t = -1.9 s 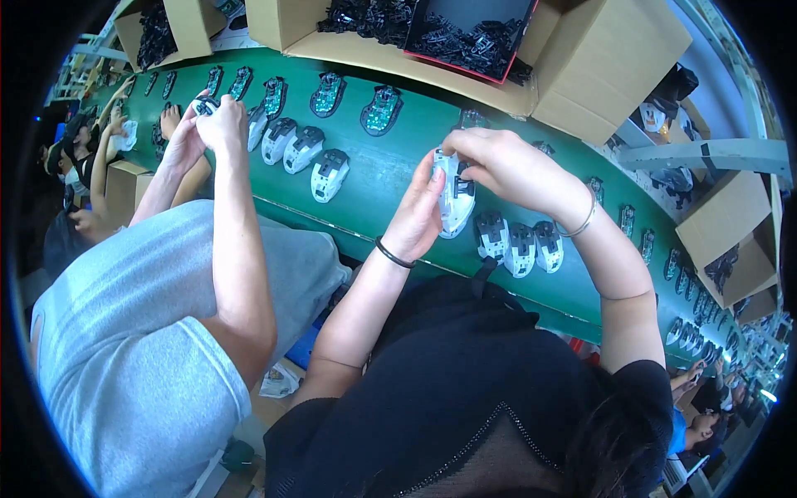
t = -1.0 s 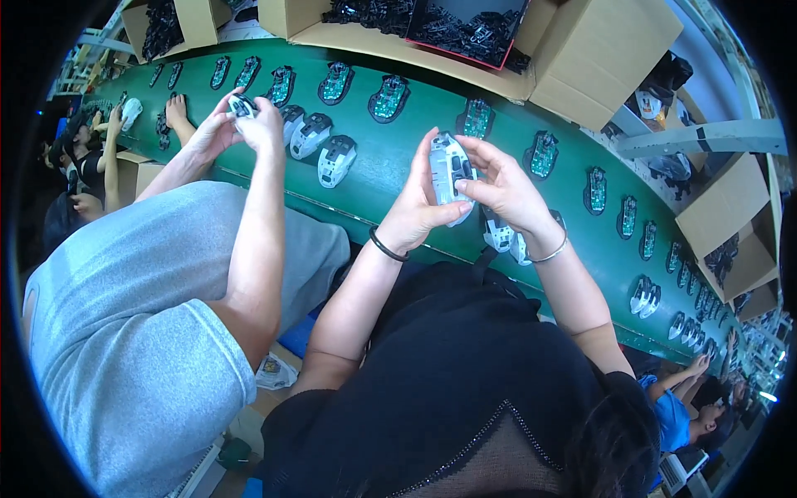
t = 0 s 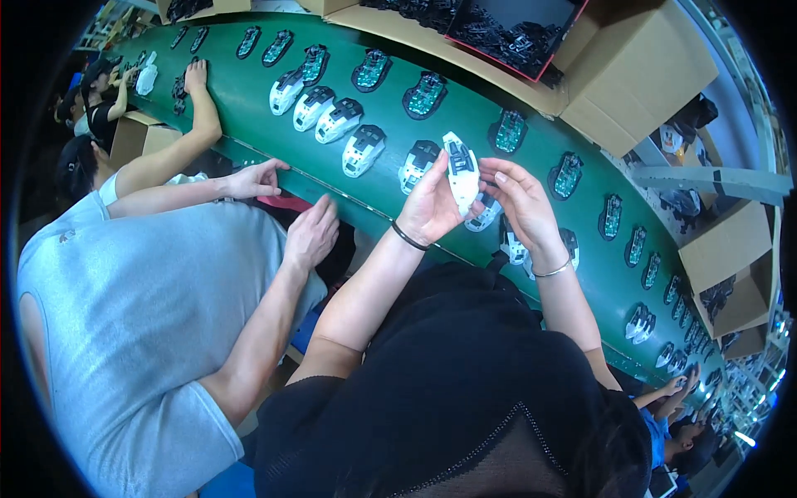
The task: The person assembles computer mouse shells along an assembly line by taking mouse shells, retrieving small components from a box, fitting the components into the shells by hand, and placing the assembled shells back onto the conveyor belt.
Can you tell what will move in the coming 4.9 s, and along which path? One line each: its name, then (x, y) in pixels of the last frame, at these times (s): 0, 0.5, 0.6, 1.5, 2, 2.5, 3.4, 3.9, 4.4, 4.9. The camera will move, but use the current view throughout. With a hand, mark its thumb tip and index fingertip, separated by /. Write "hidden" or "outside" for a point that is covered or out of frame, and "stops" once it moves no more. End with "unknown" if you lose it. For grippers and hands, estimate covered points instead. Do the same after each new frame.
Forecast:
white mouse shell: (461, 174) (360, 131) (343, 126) (393, 106) (390, 153) (395, 164) (482, 202) (644, 317) stops
white mouse shell: (568, 249) (568, 249) (568, 249) (568, 249) (568, 249) (568, 249) (568, 249) (568, 249) (607, 270) (432, 171)
black side-button piece: (460, 158) (399, 144) hidden hidden hidden hidden hidden hidden hidden hidden
small black plastic insert: hidden hidden hidden (441, 132) (442, 150) (447, 157) hidden hidden hidden hidden
left hand: (439, 152)/(469, 151) (384, 150)/(385, 135) (375, 152)/(375, 138) (451, 165)/(420, 105) (447, 169)/(428, 117) (444, 174)/(439, 122) (509, 195)/(504, 157) (499, 213)/(501, 205) (524, 232)/(527, 223) (423, 158)/(434, 150)
right hand: (496, 174)/(483, 161) (436, 37)/(435, 37) (424, 14)/(423, 14) (450, 125)/(454, 120) (459, 158)/(458, 143) (464, 162)/(463, 145) (526, 197)/(521, 173) (629, 313)/(642, 310) (589, 269)/(601, 256) (528, 53)/(525, 51)

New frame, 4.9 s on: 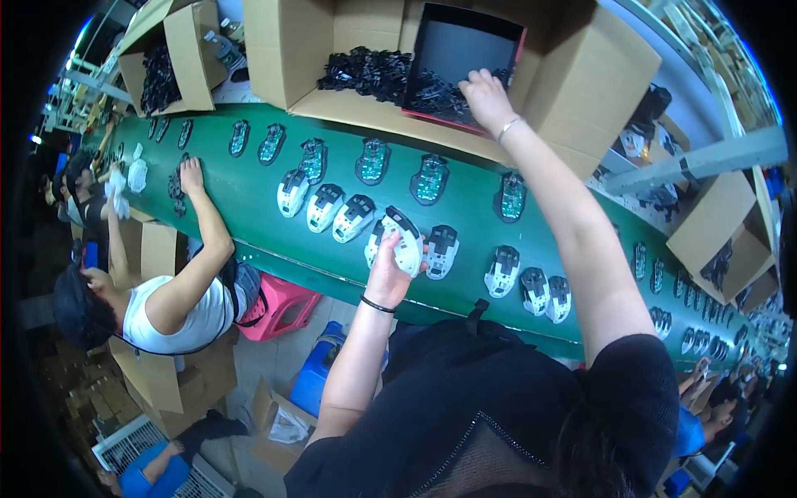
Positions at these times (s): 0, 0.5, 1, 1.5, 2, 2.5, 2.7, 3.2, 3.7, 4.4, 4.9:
white mouse shell: (402, 242) (429, 213) (450, 229) (451, 236) (436, 238) (347, 247) (359, 236) (364, 216) (407, 235) (412, 251) (410, 249)
black side-button piece: hidden hidden (449, 227) (452, 236) (436, 233) (337, 234) hidden hidden hidden hidden hidden
small black plastic insert: hidden hidden hidden hidden hidden hidden hidden hidden (397, 238) (408, 257) (407, 246)
left hand: (393, 230)/(403, 217) (400, 197)/(409, 187) (428, 219)/(429, 202) (455, 257)/(434, 204) (437, 253)/(420, 206) (333, 248)/(324, 227) (349, 241)/(335, 221) (353, 228)/(345, 209) (409, 266)/(389, 215) (414, 268)/(403, 230) (405, 264)/(398, 228)
right hand: (472, 97)/(470, 96) (449, 189)/(440, 172) (460, 236)/(454, 215) (449, 249)/(444, 202) (432, 249)/(428, 205) (353, 83)/(356, 85) (371, 73)/(374, 75) (383, 69)/(380, 67) (413, 242)/(408, 235) (422, 259)/(414, 249) (424, 256)/(431, 223)

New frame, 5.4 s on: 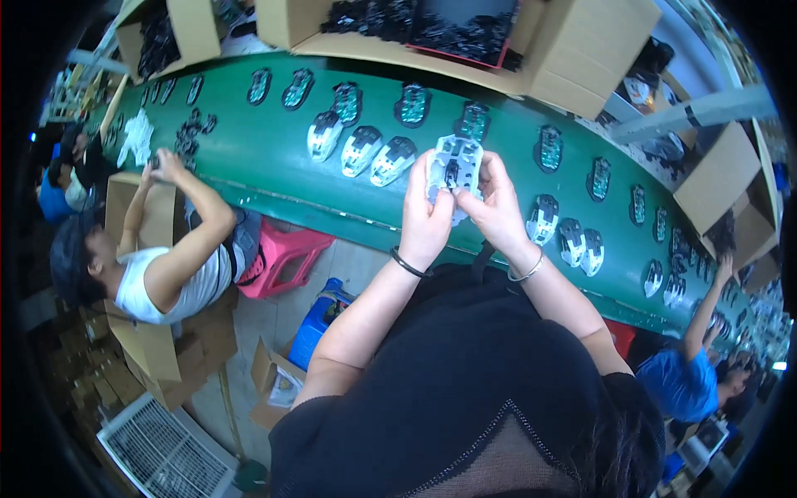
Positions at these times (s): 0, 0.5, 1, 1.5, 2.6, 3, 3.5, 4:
white mouse shell: (453, 176) (644, 269) stops
white mouse shell: (542, 219) (542, 219) (542, 219) (496, 227) (399, 193) (397, 201) (361, 198) (300, 183)
white mouse shell: (570, 242) (570, 242) (570, 242) (570, 242) (570, 242) (554, 222) (573, 228) (573, 228)
white mouse shell: (475, 197) (475, 197) (475, 197) (475, 197) (475, 197) (475, 197) (475, 197) (520, 215)
left hand: (448, 190)/(437, 152) (445, 197)/(447, 182) (510, 214)/(514, 198) (508, 204)/(517, 215) (387, 161)/(416, 163) (379, 176)/(409, 174) (336, 177)/(373, 172) (282, 164)/(310, 161)
right hand: (458, 189)/(466, 156) (636, 276)/(648, 266) (588, 252)/(602, 232) (534, 231)/(536, 216) (592, 238)/(601, 238) (571, 222)/(555, 208) (524, 219)/(550, 200) (521, 221)/(538, 203)

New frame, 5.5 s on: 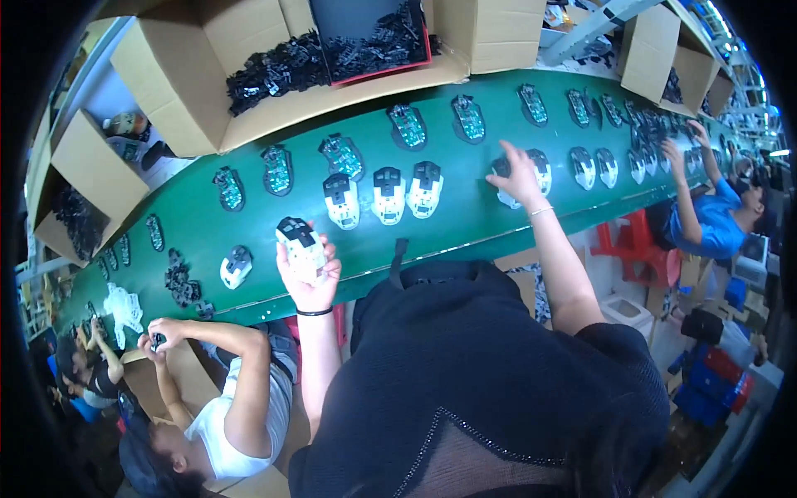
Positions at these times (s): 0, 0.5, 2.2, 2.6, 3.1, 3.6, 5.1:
white mouse shell: (506, 182) (483, 180) (377, 199) (396, 215) (382, 204) (380, 196) (535, 181)
white mouse shell: (425, 189) (425, 189) (425, 189) (425, 189) (425, 189) (425, 189) (385, 202)
small black plastic insert: hidden hidden (456, 169) (395, 215) (374, 207) (376, 193) hidden
left hand: (278, 244)/(311, 223) (308, 240)/(268, 237) (363, 206)/(371, 179) (385, 228)/(386, 185) (378, 223)/(367, 181) (374, 213)/(360, 175) (353, 206)/(358, 190)
right hand: (497, 176)/(506, 146) (498, 163)/(475, 139) (449, 176)/(444, 167) (416, 211)/(403, 205) (390, 205)/(385, 194) (386, 207)/(382, 179) (395, 206)/(386, 166)

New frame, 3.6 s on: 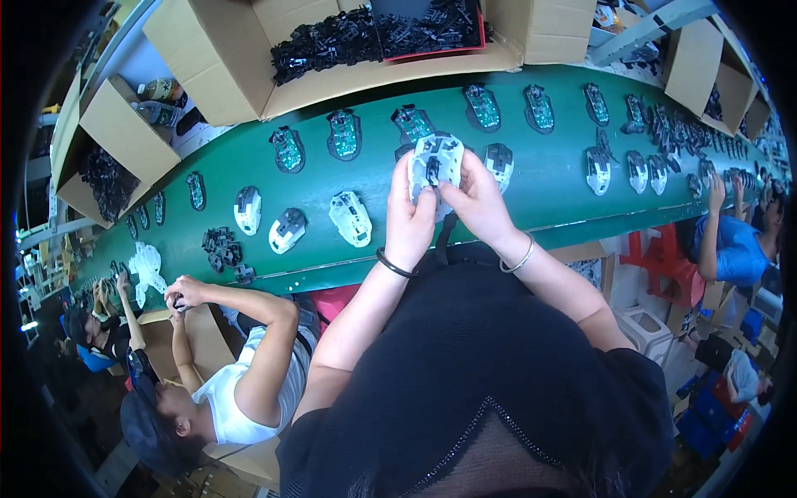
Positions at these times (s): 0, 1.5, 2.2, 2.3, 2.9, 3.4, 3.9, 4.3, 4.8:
white mouse shell: (435, 174) (579, 175) stops
white mouse shell: (497, 167) (434, 179) (306, 189) (324, 177) (367, 191) (396, 200) (477, 194) (500, 199) (420, 201)
black side-button piece: hidden hidden (409, 14) (366, 79) (382, 173) (421, 180) (457, 187) (482, 193) (432, 191)
left hand: (430, 190)/(419, 151) (408, 182)/(411, 167) (300, 187)/(319, 177) (318, 172)/(336, 164) (363, 176)/(380, 162) (380, 185)/(387, 168) (444, 167)/(458, 166) (478, 206)/(490, 169) (425, 210)/(417, 159)
right hand: (442, 184)/(440, 158) (449, 185)/(442, 145) (397, 29)/(403, 17) (376, 79)/(378, 64) (399, 184)/(378, 151) (390, 189)/(397, 173) (566, 319)/(565, 319) (525, 219)/(537, 187) (424, 202)/(425, 154)

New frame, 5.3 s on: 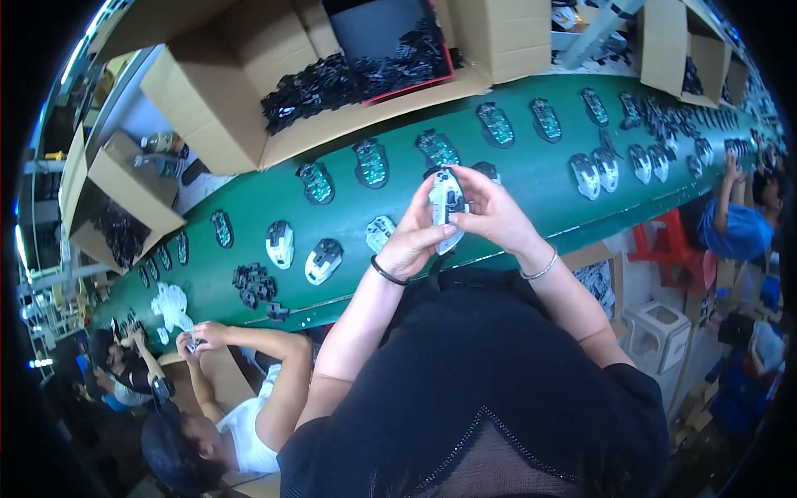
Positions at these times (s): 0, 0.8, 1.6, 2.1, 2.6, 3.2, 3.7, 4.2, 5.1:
white mouse shell: (447, 210) (331, 224) (316, 204) (362, 227) (347, 233) (365, 220) (578, 177) (560, 193) (560, 193)
white mouse shell: (486, 177) (486, 177) (486, 177) (486, 177) (486, 177) (486, 177) (486, 177) (469, 182) (316, 194)
black side-button piece: (455, 204) (344, 216) hidden hidden hidden hidden hidden hidden hidden
small black plastic insert: hidden hidden (359, 173) (386, 221) (370, 224) (379, 215) hidden hidden hidden
left hand: (452, 230)/(439, 174) (339, 241)/(336, 205) (334, 213)/(325, 190) (396, 245)/(369, 192) (379, 234)/(361, 197) (381, 231)/(363, 199) (410, 235)/(402, 204) (400, 232)/(390, 209) (315, 202)/(300, 182)
right hand: (454, 220)/(445, 170) (350, 160)/(345, 152) (364, 185)/(352, 164) (386, 221)/(390, 208) (380, 222)/(372, 212) (390, 223)/(388, 194) (563, 192)/(571, 174) (467, 184)/(472, 165) (335, 99)/(335, 88)

